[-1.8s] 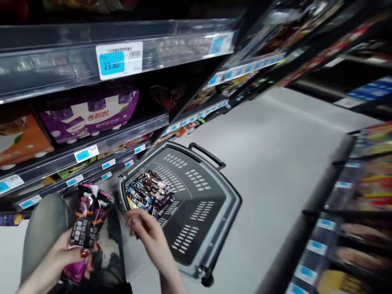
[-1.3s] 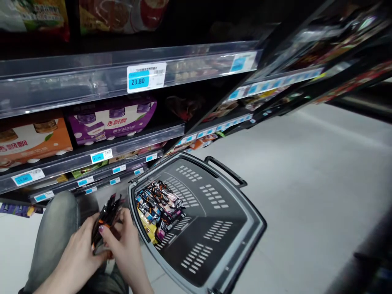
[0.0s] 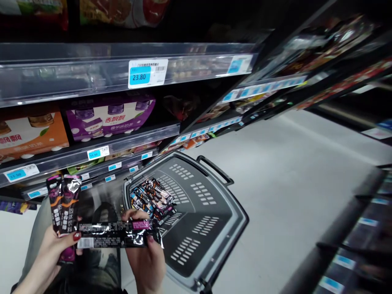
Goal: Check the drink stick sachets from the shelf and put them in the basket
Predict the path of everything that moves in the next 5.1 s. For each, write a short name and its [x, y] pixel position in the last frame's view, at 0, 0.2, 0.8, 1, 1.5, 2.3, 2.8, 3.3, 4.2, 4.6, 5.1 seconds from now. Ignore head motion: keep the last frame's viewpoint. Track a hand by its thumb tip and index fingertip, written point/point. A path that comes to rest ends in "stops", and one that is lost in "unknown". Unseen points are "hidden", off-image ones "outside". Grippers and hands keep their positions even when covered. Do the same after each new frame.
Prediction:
grey plastic shopping basket: [184, 216] [184, 216] [184, 216] [184, 216] [184, 216] [184, 216] [181, 219] [180, 217] [168, 211] stops
small bunch of black and purple drink sachets: [64, 212] [50, 208] [47, 205] [51, 207] [56, 208] [51, 221] hidden hidden [84, 197] [83, 194] [86, 206]
black and purple drink stick sachet: [118, 234] [107, 226] [103, 224] [103, 224] [103, 222] [104, 244] hidden hidden [117, 226] [116, 218] [117, 222]
left hand: [84, 232]/[77, 227] [75, 226]/[69, 216] [70, 220]/[64, 212] [71, 220]/[65, 217] [72, 217]/[65, 209] [67, 235]/[63, 230] unknown
right hand: [148, 232]/[134, 222] [135, 219]/[126, 214] [133, 218]/[127, 207] [132, 216]/[131, 205] [133, 214]/[130, 214] [139, 242]/[132, 233] [140, 250]/[144, 230] [135, 227]/[138, 219] [151, 235]/[146, 231] [146, 226]/[140, 221] [147, 229]/[146, 233]

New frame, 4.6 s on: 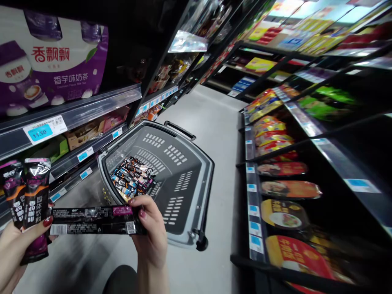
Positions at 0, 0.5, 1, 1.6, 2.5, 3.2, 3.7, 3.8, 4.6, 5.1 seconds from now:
small bunch of black and purple drink sachets: [31, 207] [43, 224] [49, 234] [71, 213] outside outside outside outside [2, 226] [6, 220]
black and purple drink stick sachet: [95, 220] [99, 225] [193, 216] hidden hidden hidden hidden hidden hidden hidden
black and purple drink stick sachet: hidden hidden hidden [85, 216] [73, 212] [76, 218] [79, 228] [78, 226] [82, 215] [97, 223]
left hand: [57, 222]/[50, 212] [59, 229]/[58, 219] [51, 226]/[62, 230] [80, 237]/[78, 223] [34, 214]/[25, 213] [35, 214]/[30, 208] [34, 214]/[32, 202] [29, 213]/[33, 205] [31, 217]/[31, 215] [47, 224]/[44, 213]
right hand: [140, 210]/[130, 206] [144, 213]/[143, 220] [203, 214]/[198, 220] [95, 200]/[97, 193] [117, 200]/[104, 195] [114, 199]/[106, 198] [126, 253]/[111, 215] [120, 246]/[114, 219] [136, 227]/[117, 211] [136, 235]/[131, 208]

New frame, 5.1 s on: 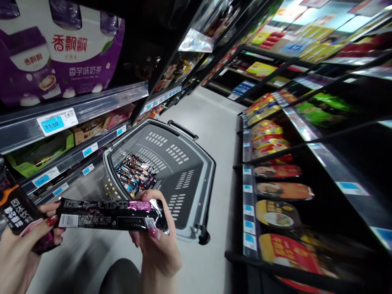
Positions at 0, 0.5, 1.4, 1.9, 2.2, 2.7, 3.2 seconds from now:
small bunch of black and purple drink sachets: [20, 211] [56, 209] [90, 216] [87, 211] [87, 212] stops
black and purple drink stick sachet: [111, 215] [168, 199] hidden hidden hidden hidden hidden
left hand: [61, 215]/[55, 205] [71, 217]/[69, 213] [73, 227]/[70, 209] [67, 218]/[60, 204] stops
right hand: [155, 226]/[146, 201] [175, 193]/[208, 204] [124, 211]/[113, 199] [122, 203]/[117, 197] [123, 206]/[118, 199] stops

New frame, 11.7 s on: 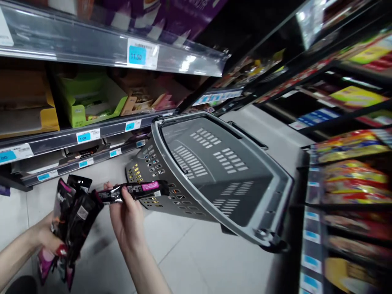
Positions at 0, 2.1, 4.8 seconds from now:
large bunch of black and purple drink sachets: [70, 227] [64, 211] hidden
black and purple drink stick sachet: [132, 192] [124, 218] [260, 166]
left hand: [76, 248]/[85, 230] [65, 216]/[83, 206] unknown
right hand: [121, 186]/[122, 187] [133, 243]/[134, 207] [289, 143]/[302, 159]

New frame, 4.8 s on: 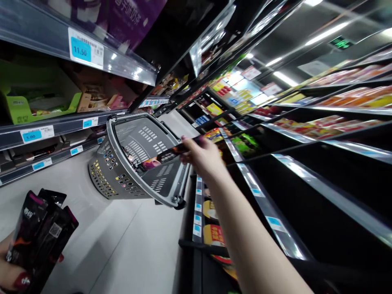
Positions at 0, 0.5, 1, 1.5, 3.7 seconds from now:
large bunch of black and purple drink sachets: hidden [39, 242] [33, 237] [38, 243] [10, 222]
black and purple drink stick sachet: hidden hidden [55, 225] [59, 232] [69, 207]
right hand: [182, 137]/[188, 147] [114, 168]/[113, 174] [57, 203]/[58, 191] [79, 194]/[81, 199] [89, 190]/[89, 204]

